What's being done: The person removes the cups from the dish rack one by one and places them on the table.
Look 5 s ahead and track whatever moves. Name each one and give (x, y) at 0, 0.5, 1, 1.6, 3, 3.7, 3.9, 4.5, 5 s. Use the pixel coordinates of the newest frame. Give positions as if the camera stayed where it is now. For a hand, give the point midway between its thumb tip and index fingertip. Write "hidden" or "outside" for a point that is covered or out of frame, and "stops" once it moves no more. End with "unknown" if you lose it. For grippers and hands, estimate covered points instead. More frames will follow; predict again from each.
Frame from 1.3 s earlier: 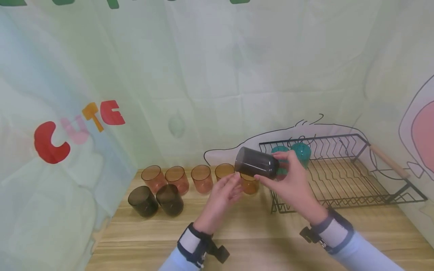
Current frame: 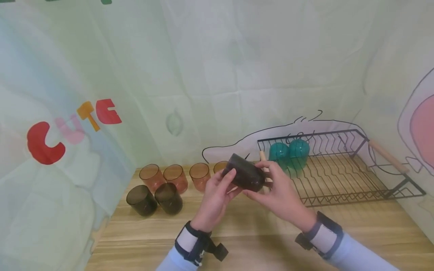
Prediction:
dark gray cup: (245, 173) (233, 174) (202, 180) (196, 194) stops
left hand: (228, 169) (221, 170) (194, 175) (189, 190) (186, 184) (214, 172) (223, 176) (236, 186) (237, 190)
right hand: (241, 177) (242, 179) (264, 165) (272, 164) (277, 161) (287, 146) (288, 145) (285, 148) (283, 149)

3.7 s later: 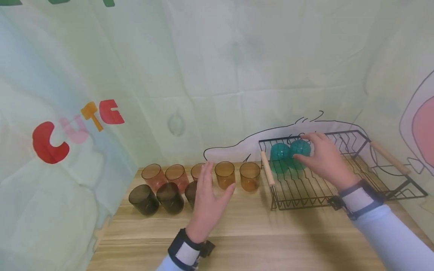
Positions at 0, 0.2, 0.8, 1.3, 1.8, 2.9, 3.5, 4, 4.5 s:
teal cup: (300, 153) (300, 153) (298, 153) (296, 153) (300, 155) (303, 143) (276, 149) (256, 163) (245, 172)
left hand: (215, 172) (225, 176) (237, 186) (238, 190) (238, 192) (230, 180) (227, 176) (224, 173) (225, 169)
right hand: (288, 146) (290, 146) (286, 148) (285, 149) (288, 150) (291, 140) (271, 150) (254, 164) (245, 174)

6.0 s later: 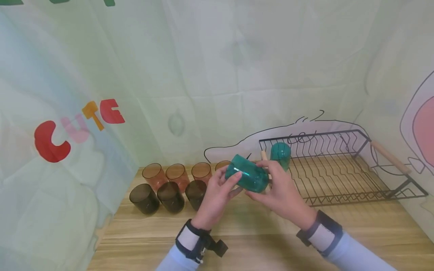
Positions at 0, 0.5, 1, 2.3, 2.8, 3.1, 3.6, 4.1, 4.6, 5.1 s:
teal cup: (246, 174) (240, 173) (226, 180) (224, 191) (223, 191) (223, 191) (217, 188) stops
teal cup: (280, 154) (280, 154) (280, 154) (280, 154) (280, 154) (280, 154) (280, 154) (280, 154) (271, 155) (273, 157)
left hand: (229, 168) (226, 168) (218, 176) (217, 187) (215, 186) (216, 183) (235, 181) (250, 198) (251, 202) (250, 202)
right hand: (243, 178) (244, 179) (260, 167) (270, 166) (270, 166) (272, 162) (274, 152) (271, 152) (264, 152) (266, 154)

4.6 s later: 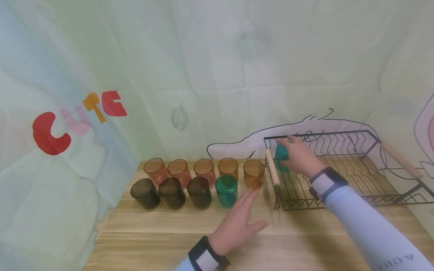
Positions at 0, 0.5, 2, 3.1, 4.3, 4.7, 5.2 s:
teal cup: (282, 157) (284, 159) (279, 153) (258, 166) (251, 168) (252, 178) (259, 191)
left hand: (255, 202) (254, 203) (237, 171) (237, 164) (239, 164) (244, 175) (249, 186)
right hand: (269, 151) (271, 153) (272, 149) (255, 169) (257, 172) (265, 166) (268, 166)

